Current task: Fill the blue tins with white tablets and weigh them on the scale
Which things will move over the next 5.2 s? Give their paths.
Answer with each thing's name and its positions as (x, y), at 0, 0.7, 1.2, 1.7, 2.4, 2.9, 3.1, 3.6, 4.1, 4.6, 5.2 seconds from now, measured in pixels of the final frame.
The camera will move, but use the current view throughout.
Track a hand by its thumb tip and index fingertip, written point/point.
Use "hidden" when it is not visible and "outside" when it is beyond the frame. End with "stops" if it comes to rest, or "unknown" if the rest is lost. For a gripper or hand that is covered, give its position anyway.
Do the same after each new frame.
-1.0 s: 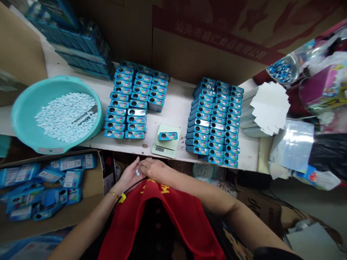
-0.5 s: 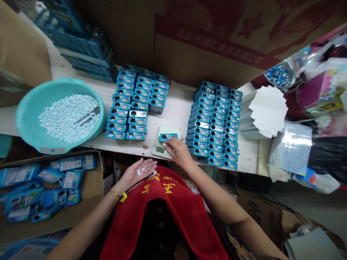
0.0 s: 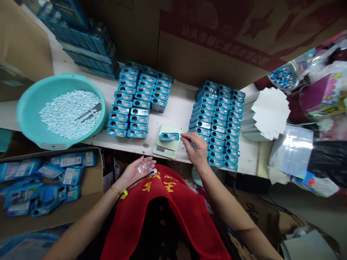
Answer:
blue tin: (169, 136) (169, 136) (162, 120) (158, 109) stops
blue tin: (201, 148) (201, 148) (201, 148) (200, 146) (171, 140) stops
a few white tablets: (140, 169) (143, 164) (131, 162) (130, 163) (138, 165) (131, 164) (132, 163) (137, 163) (147, 164) (145, 160) (145, 161)
left hand: (145, 158)/(152, 158) (146, 152)/(153, 152) (135, 154)/(136, 156) (136, 155)/(136, 155) (142, 158)/(142, 159) (135, 155)/(135, 155) (135, 155)/(137, 154) (139, 154)/(143, 152) (152, 152)/(156, 155) (148, 146)/(157, 147) (143, 158)/(149, 159)
right hand: (182, 139)/(179, 136) (161, 148)/(156, 143) (166, 125)/(164, 115) (197, 145)/(195, 141) (173, 144)/(169, 143) (195, 142)/(192, 138) (192, 143)/(189, 138) (175, 145)/(177, 133) (153, 162)/(149, 159) (169, 141)/(165, 138) unknown

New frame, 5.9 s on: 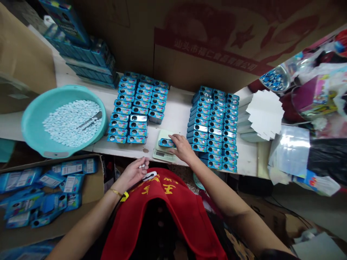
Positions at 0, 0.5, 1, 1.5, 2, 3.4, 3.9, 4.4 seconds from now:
blue tin: (168, 143) (153, 122) stops
blue tin: (200, 149) (200, 149) (194, 146) (190, 149) (179, 144) stops
left hand: (146, 159)/(149, 159) (153, 152)/(153, 150) (161, 148)/(161, 143) (152, 154)/(152, 153) (146, 156)/(148, 155) (162, 140)/(164, 134) (86, 136)/(78, 135) unknown
right hand: (169, 148)/(168, 136) (156, 126)/(155, 118) (196, 151)/(194, 147) (195, 153)/(192, 152) (192, 149)/(190, 145) (196, 156)/(193, 151) (175, 147)/(172, 144) (180, 160)/(177, 156)

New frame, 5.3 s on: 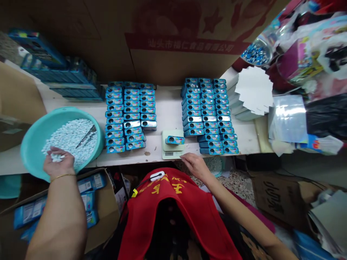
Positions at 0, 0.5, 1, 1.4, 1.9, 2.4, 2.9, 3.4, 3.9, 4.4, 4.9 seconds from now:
blue tin: (175, 140) (175, 140) (175, 140) (175, 140) (175, 140) (175, 140) (175, 140) (175, 140) (176, 140) (159, 135) (149, 131)
handful of white tablets: (57, 157) (149, 160) (160, 152) (157, 156) (150, 174) (152, 175) (157, 162) (152, 165) (143, 169) (136, 173) (141, 166)
left hand: (51, 154)/(55, 153) (149, 151)/(152, 150) (161, 146)/(164, 143) (157, 149)/(160, 146) (154, 163)/(154, 163) (155, 167)/(157, 166) (158, 155)/(162, 152) (152, 158)/(156, 154) (146, 163)/(147, 158) (138, 166)/(139, 162) (143, 160)/(146, 155)
right hand: (184, 160)/(179, 158) (152, 163)/(147, 157) (167, 153)/(163, 153) (175, 140)/(170, 138) (156, 172)/(153, 171) (157, 175)/(156, 176) (174, 145)/(171, 145) (184, 136)/(180, 136) (187, 141)/(187, 132) (163, 139)/(161, 131) (152, 139)/(149, 132)

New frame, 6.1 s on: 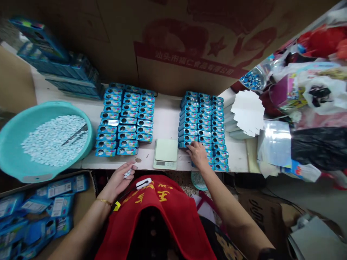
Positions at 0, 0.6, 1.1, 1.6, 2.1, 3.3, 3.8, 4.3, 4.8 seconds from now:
blue tin: (188, 144) (169, 154) stops
handful of white tablets: (128, 173) (135, 177) (128, 175) (129, 175) (144, 174) (141, 178) (141, 178) (137, 178) (129, 179)
left hand: (132, 167)/(134, 162) (139, 171)/(140, 166) (129, 168)/(132, 163) (130, 169)/(134, 163) (147, 165)/(153, 162) (143, 171)/(148, 167) (143, 171)/(148, 166) (138, 170)/(143, 165) (130, 173)/(135, 166)
right hand: (188, 150)/(187, 147) (170, 156)/(167, 157) (186, 150)/(183, 147) (179, 152)/(177, 150) (153, 174)/(149, 171) (170, 154)/(166, 153) (171, 154)/(167, 151) (176, 156)/(177, 143) (172, 158)/(171, 145)

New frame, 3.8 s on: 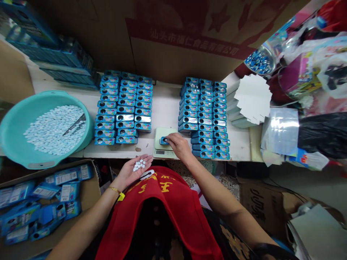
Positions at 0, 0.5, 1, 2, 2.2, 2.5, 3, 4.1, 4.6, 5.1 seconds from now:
blue tin: (166, 141) (166, 141) (167, 140) (153, 150) (155, 149) (145, 148) (143, 137) stops
blue tin: (190, 127) (190, 127) (190, 127) (190, 127) (190, 127) (190, 127) (190, 127) (178, 137) (179, 140) (185, 144)
pale green digital scale: (165, 144) (165, 144) (165, 144) (165, 144) (165, 144) (165, 144) (165, 144) (165, 144) (177, 143) (180, 146)
handful of white tablets: (139, 165) (135, 164) (128, 166) (141, 156) (142, 154) (137, 155) (126, 161) hidden hidden (150, 162)
left hand: (141, 158)/(146, 154) (137, 157)/(142, 153) (129, 160)/(134, 154) (144, 147)/(146, 146) (144, 146)/(148, 145) (138, 146)/(140, 147) (130, 154)/(131, 150) (150, 150)/(151, 146) (171, 145)/(172, 142) (151, 155)/(153, 154)
right hand: (169, 141)/(165, 139) (174, 143)/(175, 130) (170, 146)/(169, 133) (160, 155)/(154, 146) (161, 155)/(157, 144) (150, 151)/(145, 144) (146, 142)/(143, 133) (183, 140)/(180, 141) (180, 143)/(178, 144) (205, 147)/(201, 143)

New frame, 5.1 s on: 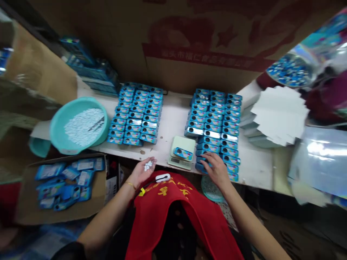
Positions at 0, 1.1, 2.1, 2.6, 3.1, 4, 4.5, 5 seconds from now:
handful of white tablets: (148, 165) (127, 178) (137, 189) (138, 199) (138, 194) (138, 181) (148, 175) (159, 164)
left hand: (150, 159)/(152, 158) (128, 171)/(133, 168) (134, 181)/(140, 178) (134, 191)/(138, 187) (135, 186)/(140, 183) (137, 173)/(142, 169) (149, 168)/(153, 164) (159, 156)/(163, 155)
right hand: (203, 161)/(200, 156) (187, 164)/(195, 151) (179, 166)/(184, 156) unknown

